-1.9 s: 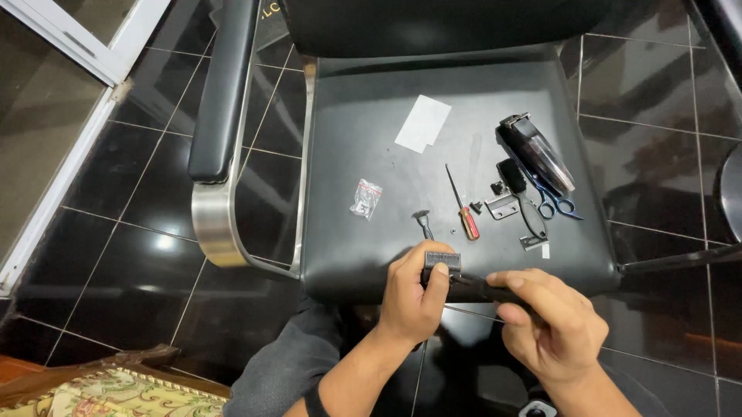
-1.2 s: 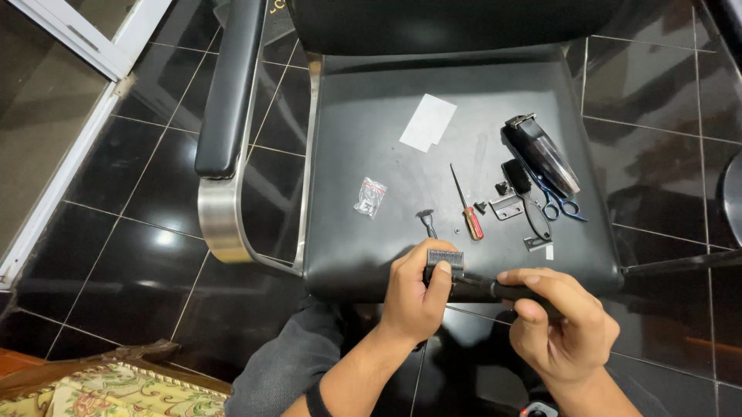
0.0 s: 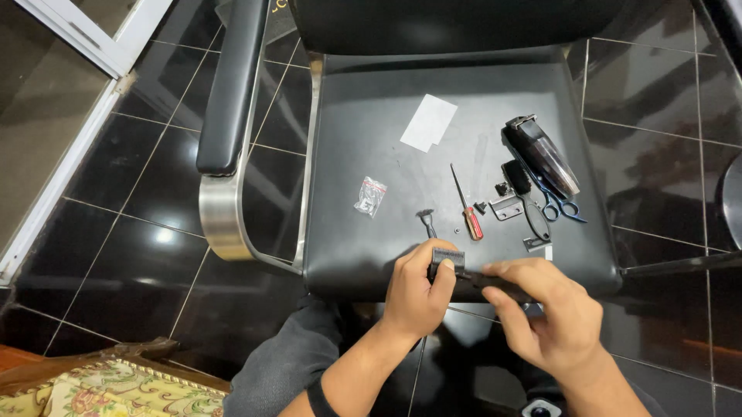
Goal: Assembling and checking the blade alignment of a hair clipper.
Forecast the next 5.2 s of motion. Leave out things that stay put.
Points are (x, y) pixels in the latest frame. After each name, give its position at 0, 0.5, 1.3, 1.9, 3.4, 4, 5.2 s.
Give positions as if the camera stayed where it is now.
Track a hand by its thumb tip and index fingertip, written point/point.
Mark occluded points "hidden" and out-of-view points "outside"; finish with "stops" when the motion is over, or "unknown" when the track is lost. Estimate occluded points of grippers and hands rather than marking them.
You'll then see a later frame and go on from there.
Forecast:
black hair clipper: (443, 272) (444, 271) (446, 270) (444, 270) (446, 271) (447, 272) (429, 289)
black-handled screwdriver: (501, 285) (508, 280) (508, 280) (508, 282) (507, 277) (506, 277) (559, 265)
right hand: (488, 285)/(510, 266) (489, 269)/(538, 260) (511, 266)/(533, 266) (516, 271)/(528, 268) (514, 275)/(521, 252) (506, 265)/(521, 267) (598, 258)/(606, 255)

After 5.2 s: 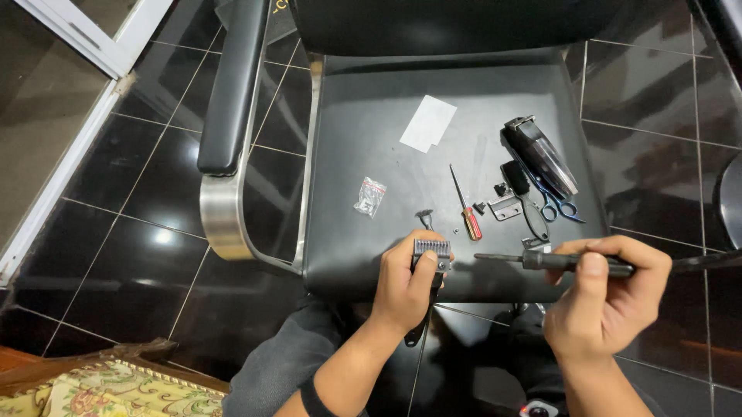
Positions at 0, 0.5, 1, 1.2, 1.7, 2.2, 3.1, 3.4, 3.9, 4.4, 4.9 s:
black hair clipper: (425, 287) (391, 277) (386, 279) (408, 280) (442, 282) (444, 285) (452, 278) (454, 278) (454, 280) (451, 277) (451, 287)
black-handled screwdriver: (554, 262) (479, 255) (457, 255) (460, 260) hidden hidden hidden hidden (500, 275) (499, 268) (507, 268)
left hand: (432, 251)/(445, 250) (371, 217)/(393, 217) (361, 222)/(397, 218) (403, 242)/(409, 210) (452, 275)/(459, 233) (454, 283)/(466, 241) (454, 284)/(468, 246) (457, 285)/(470, 246) (457, 285)/(468, 246) (456, 284)/(469, 246) (457, 284)/(474, 252)
right hand: (592, 253)/(600, 251) (488, 207)/(480, 209) (458, 239)/(462, 235) (459, 232)/(462, 226) (463, 271)/(456, 252) (461, 276)/(454, 255) (466, 282)/(466, 270) (469, 284)/(470, 273) (466, 282)/(473, 275) stops

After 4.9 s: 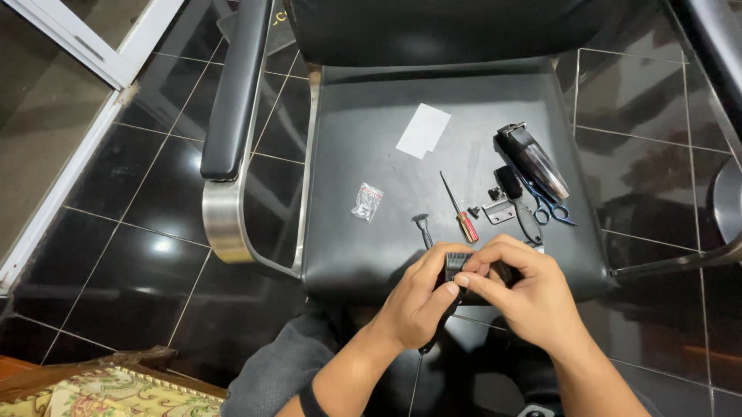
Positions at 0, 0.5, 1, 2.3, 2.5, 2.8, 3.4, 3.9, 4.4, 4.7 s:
black-handled screwdriver: (503, 272) (534, 268) (529, 283) (513, 284) (512, 281) (512, 286) (511, 280) (507, 282) stops
right hand: (464, 280)/(471, 274) (536, 245)/(523, 218) (555, 283)/(567, 271) (519, 280)/(536, 268) (531, 285)/(534, 258) (507, 278)/(530, 271) (522, 275)/(523, 257) (507, 272)/(523, 270) (520, 276)/(527, 276) (518, 271)/(527, 274)

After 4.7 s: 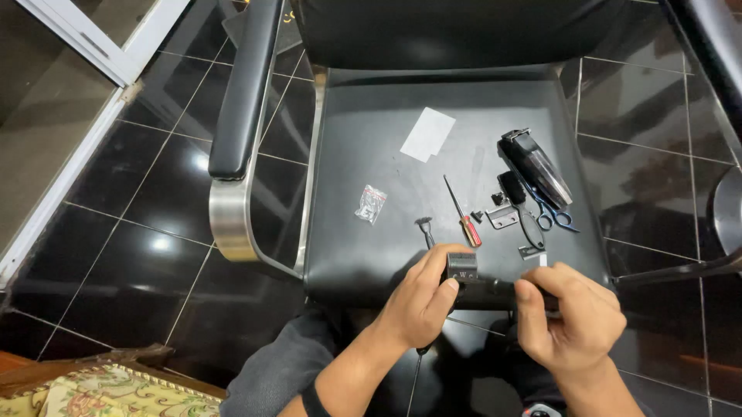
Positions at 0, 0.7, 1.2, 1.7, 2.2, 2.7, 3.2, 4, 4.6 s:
black hair clipper: (452, 290) (453, 291) (449, 292) (447, 288) (447, 286) (447, 284) (447, 284) (415, 281) (419, 275)
black-handled screwdriver: (515, 288) (521, 287) (515, 283) (512, 276) (512, 273) (510, 272) (512, 271) (483, 229) (446, 211)
left hand: (451, 282)/(466, 254) (453, 284)/(466, 253) (468, 289)/(464, 254) (465, 280)/(457, 247) (464, 278)/(454, 245) (463, 277)/(453, 245) (462, 277)/(451, 243) (415, 251)/(416, 227) (424, 238)/(432, 225)
right hand: (523, 273)/(532, 277) (512, 279)/(522, 277) (513, 274)/(532, 274) (516, 266)/(533, 269) (517, 262)/(533, 265) (518, 260)/(534, 263) (518, 260)/(532, 264) (483, 241)/(486, 219) (461, 267)/(457, 238)

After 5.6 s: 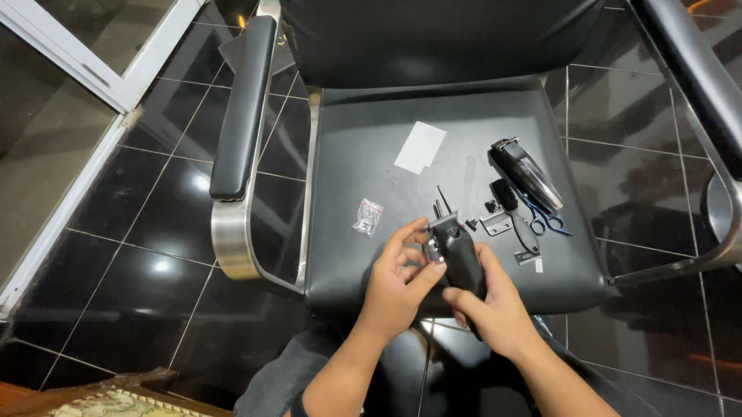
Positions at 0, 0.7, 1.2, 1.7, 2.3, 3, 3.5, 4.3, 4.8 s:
left hand: (441, 267)/(426, 222) (442, 267)/(440, 234) (435, 267)/(438, 226) (433, 263)/(438, 228) (432, 267)/(438, 230) (431, 266)/(436, 232) (431, 268)/(436, 232) (441, 277)/(441, 237) (448, 279)/(443, 233)
right hand: (447, 294)/(451, 256) (443, 302)/(453, 254) (434, 299)/(459, 248) (433, 299)/(455, 251) (438, 305)/(449, 256) (448, 304)/(464, 240) (445, 302)/(464, 239) (442, 290)/(465, 246) (445, 306)/(453, 248)

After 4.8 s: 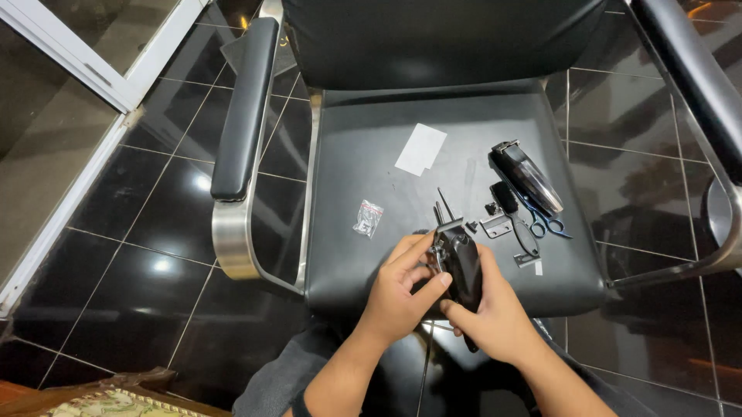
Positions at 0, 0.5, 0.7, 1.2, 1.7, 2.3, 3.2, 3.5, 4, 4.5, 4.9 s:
black hair clipper: (461, 275) (473, 293) (471, 295) (459, 293) (457, 293) (453, 277) (461, 273) (462, 273) (458, 275) (454, 274) (457, 265)
left hand: (447, 279)/(442, 233) (469, 307)/(441, 231) (472, 310)/(441, 232) (468, 297)/(433, 234) (462, 293)/(433, 229) (431, 276)/(427, 231) (450, 281)/(437, 237) (454, 281)/(437, 236) (448, 278)/(436, 235) (442, 272)/(432, 231) (444, 270)/(438, 233)
right hand: (444, 305)/(452, 247) (481, 345)/(446, 277) (479, 347)/(443, 279) (469, 344)/(432, 261) (459, 335)/(437, 256) (446, 311)/(454, 243) (442, 289)/(463, 244) (444, 295)/(461, 247) (442, 300)/(461, 242) (446, 305)/(463, 238) (445, 292)/(472, 235)

